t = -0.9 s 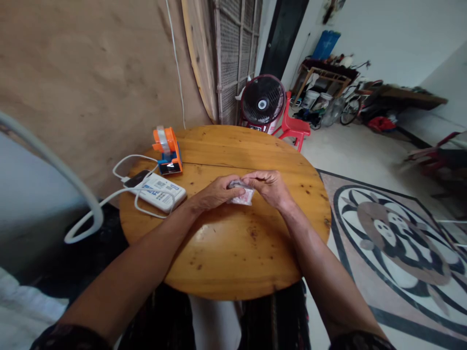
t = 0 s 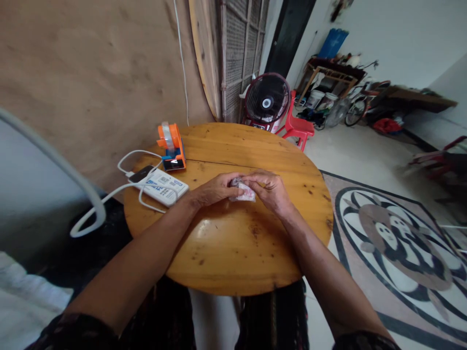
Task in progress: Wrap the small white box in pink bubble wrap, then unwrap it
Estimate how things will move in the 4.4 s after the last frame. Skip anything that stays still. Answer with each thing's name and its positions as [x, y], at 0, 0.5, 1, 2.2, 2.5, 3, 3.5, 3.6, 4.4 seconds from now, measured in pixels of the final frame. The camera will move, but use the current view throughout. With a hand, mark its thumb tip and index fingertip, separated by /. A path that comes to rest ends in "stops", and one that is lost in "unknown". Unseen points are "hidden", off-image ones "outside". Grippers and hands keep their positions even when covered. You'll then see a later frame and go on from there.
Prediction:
left hand: [246, 193]/[250, 186] [245, 192]/[251, 185] [244, 190]/[249, 182] [243, 182]/[245, 171] [242, 179]/[241, 167] [237, 190]/[237, 173] [242, 192]/[241, 172] stops
right hand: [245, 182]/[238, 182] [243, 187]/[237, 187] [250, 191]/[238, 187] [246, 197]/[244, 179] [247, 198]/[244, 181] [251, 196]/[250, 176] [248, 195]/[247, 178] [248, 195]/[246, 178] [250, 194]/[252, 172]

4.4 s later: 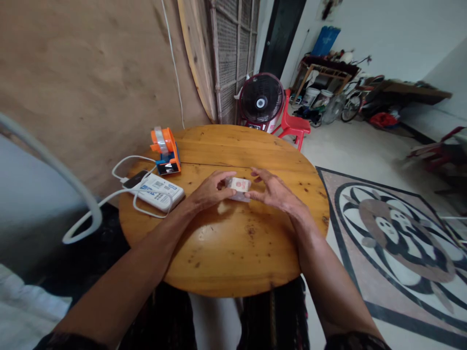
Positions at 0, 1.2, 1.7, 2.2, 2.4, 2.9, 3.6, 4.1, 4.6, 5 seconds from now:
left hand: [236, 191]/[236, 175] [230, 188]/[234, 179] [235, 198]/[237, 178] [234, 196]/[236, 178] [228, 186]/[230, 172] [236, 199]/[236, 174] [239, 202]/[238, 175] [240, 200]/[240, 177] [239, 200]/[242, 178] [241, 201]/[243, 185]
right hand: [245, 195]/[246, 172] [245, 199]/[242, 191] [246, 203]/[242, 188] [245, 202]/[242, 185] [247, 202]/[245, 181] [244, 202]/[240, 188] [246, 204]/[242, 183] [246, 201]/[241, 182] [245, 200]/[240, 184] [244, 201]/[241, 187]

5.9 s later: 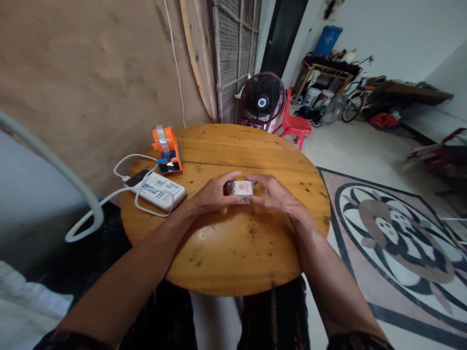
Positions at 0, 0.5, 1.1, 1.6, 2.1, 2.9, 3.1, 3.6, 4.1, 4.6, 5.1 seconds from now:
small white box with red logo: [243, 190] [242, 191] [242, 191] [243, 191] [244, 194] [247, 201] [245, 201] [244, 210] [238, 200] stops
left hand: [240, 199]/[241, 174] [243, 205]/[241, 173] [242, 202]/[241, 175] [242, 197]/[241, 175] [242, 198]/[238, 172] [246, 199]/[244, 170] [241, 183]/[244, 175] [242, 187]/[246, 195] [237, 185]/[241, 183] [238, 184]/[240, 167] [227, 177]/[229, 168]
right hand: [247, 199]/[242, 181] [251, 194]/[248, 179] [244, 188]/[241, 182] [244, 181]/[241, 183] [244, 180]/[243, 182] [261, 165]/[259, 169] [264, 163]/[262, 167] [266, 160]/[266, 162] [274, 159]/[271, 163] [240, 185]/[241, 179] [263, 174]/[265, 176]

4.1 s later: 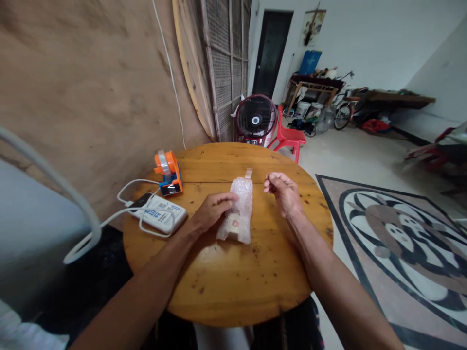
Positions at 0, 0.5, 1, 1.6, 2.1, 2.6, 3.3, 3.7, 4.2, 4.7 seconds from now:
pink bubble wrap sheet: [238, 209] [238, 214] [241, 204] [242, 203] [243, 202] [238, 200] [240, 200] [242, 200] [243, 201] [241, 205]
left hand: [235, 204]/[239, 201] [236, 202]/[238, 185] [226, 195]/[227, 186] [228, 194]/[230, 185] [238, 202]/[230, 197] [217, 187]/[214, 191] [213, 190]/[212, 182] [232, 203]/[238, 200] [237, 210]/[235, 188] [238, 211]/[244, 199]
right hand: [268, 176]/[266, 180] [239, 202]/[240, 196] [260, 190]/[263, 191] [258, 179]/[257, 184] [256, 177]/[243, 191] [263, 174]/[255, 184] [260, 179]/[262, 182] [259, 182]/[261, 184] [267, 178]/[270, 177] [264, 192]/[255, 192]

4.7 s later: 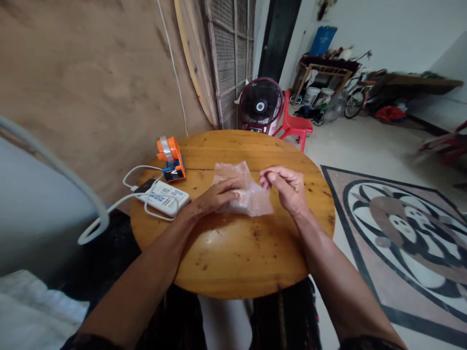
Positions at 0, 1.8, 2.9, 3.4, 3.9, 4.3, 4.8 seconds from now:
small white box with red logo: [238, 199] [238, 199] hidden hidden [290, 189] stops
pink bubble wrap sheet: [243, 191] [246, 204] [242, 211] [237, 206] stops
left hand: [240, 196]/[246, 185] [226, 201]/[242, 181] [230, 208]/[243, 188] [241, 214]/[242, 181] [242, 214]/[240, 180] [240, 215]/[241, 178] [239, 208]/[235, 185]
right hand: [266, 176]/[258, 177] [252, 185]/[244, 175] unknown

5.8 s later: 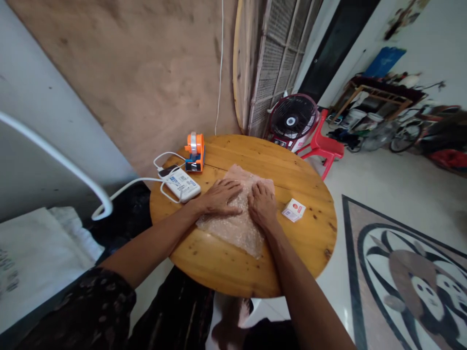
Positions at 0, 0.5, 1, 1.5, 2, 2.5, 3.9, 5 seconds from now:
small white box with red logo: [294, 210] [294, 210] [294, 210] [294, 210] [294, 210] [294, 210] [232, 196] [242, 201]
right hand: [251, 194]/[252, 185] [250, 194]/[252, 185] [249, 194]/[252, 184] [252, 193]/[252, 184] [252, 199]/[253, 188] [257, 197]/[255, 190] [231, 203]/[234, 196] [242, 210]/[240, 191]

